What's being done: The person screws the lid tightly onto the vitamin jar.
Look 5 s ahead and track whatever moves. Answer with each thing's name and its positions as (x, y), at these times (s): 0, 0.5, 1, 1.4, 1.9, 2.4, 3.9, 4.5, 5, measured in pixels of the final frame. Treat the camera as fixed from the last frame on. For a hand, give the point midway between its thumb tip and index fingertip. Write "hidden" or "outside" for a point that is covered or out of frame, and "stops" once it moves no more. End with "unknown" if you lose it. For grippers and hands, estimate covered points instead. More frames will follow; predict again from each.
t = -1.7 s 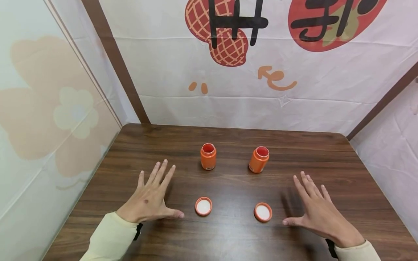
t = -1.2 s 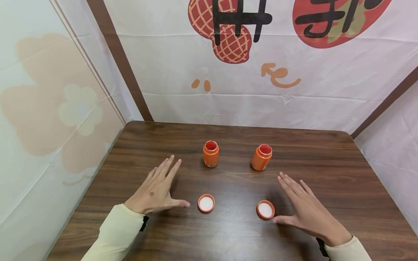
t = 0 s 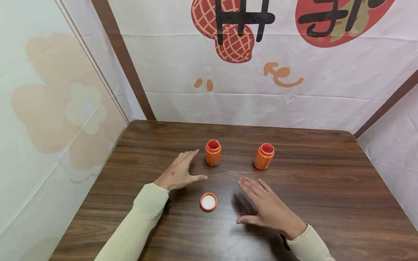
orange vitamin jar: (214, 154) (214, 154) (214, 154) (214, 154) (214, 154) (214, 153) (212, 166) (210, 173) (208, 179)
orange lid with white liner: (208, 202) (208, 202) (208, 202) (208, 202) (208, 202) (207, 204) (215, 198) (224, 187) (224, 184)
left hand: (194, 163) (198, 156) (203, 153) (205, 150) (206, 151) (206, 151) (206, 166) (205, 174) (204, 179)
right hand: (229, 201) (214, 201) (204, 200) (200, 201) (200, 202) (196, 204) (203, 198) (213, 186) (213, 184)

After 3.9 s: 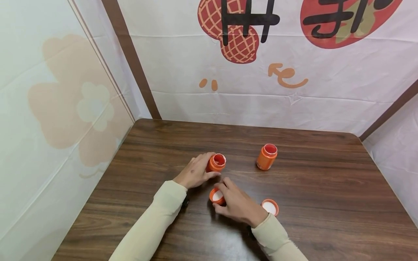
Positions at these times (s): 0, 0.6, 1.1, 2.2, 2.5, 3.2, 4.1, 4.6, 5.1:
orange vitamin jar: (216, 165) (213, 171) (211, 176) stops
orange lid with white liner: (217, 196) (227, 185) (227, 182) (220, 178) stops
left hand: (210, 165) (208, 172) (207, 177) (209, 179) stops
right hand: (206, 195) (215, 183) (216, 182) (209, 179) stops

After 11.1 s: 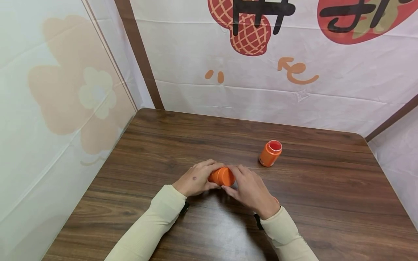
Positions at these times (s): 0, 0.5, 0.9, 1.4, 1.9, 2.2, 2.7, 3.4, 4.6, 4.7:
orange vitamin jar: (215, 175) (215, 175) (215, 175) (215, 175) (215, 176) (215, 175) (215, 176) (216, 176) (210, 159) (210, 156)
orange lid with white liner: (226, 176) (225, 177) (226, 177) (227, 175) (226, 177) (226, 175) (224, 177) (226, 176) (210, 148) (209, 145)
left hand: (215, 176) (214, 176) (215, 176) (215, 176) (215, 176) (215, 175) (215, 175) (215, 175) (201, 154) (200, 151)
right hand: (216, 177) (214, 178) (216, 177) (216, 177) (215, 177) (215, 176) (214, 177) (215, 177) (205, 163) (205, 160)

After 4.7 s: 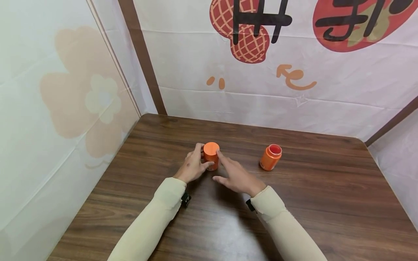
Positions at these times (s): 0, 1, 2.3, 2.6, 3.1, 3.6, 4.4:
orange vitamin jar: (212, 159) (207, 146) stops
orange lid with white liner: (211, 149) (206, 135) stops
left hand: (202, 155) (196, 140) (215, 163) (224, 161) (244, 157) (258, 153) (266, 153)
right hand: (207, 163) (200, 150) (231, 182) (244, 188) (258, 197) (262, 203) (263, 207)

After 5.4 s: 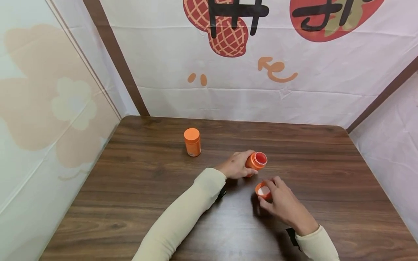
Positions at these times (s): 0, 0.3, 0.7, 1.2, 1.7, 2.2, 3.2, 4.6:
orange vitamin jar: (256, 162) (252, 169) (249, 173) (248, 175) stops
orange lid with white liner: (264, 191) (268, 185) (268, 183) (262, 177) (256, 177) stops
left hand: (249, 163) (246, 170) (244, 176) stops
right hand: (252, 190) (258, 183) (256, 179) (253, 178) (248, 177) stops

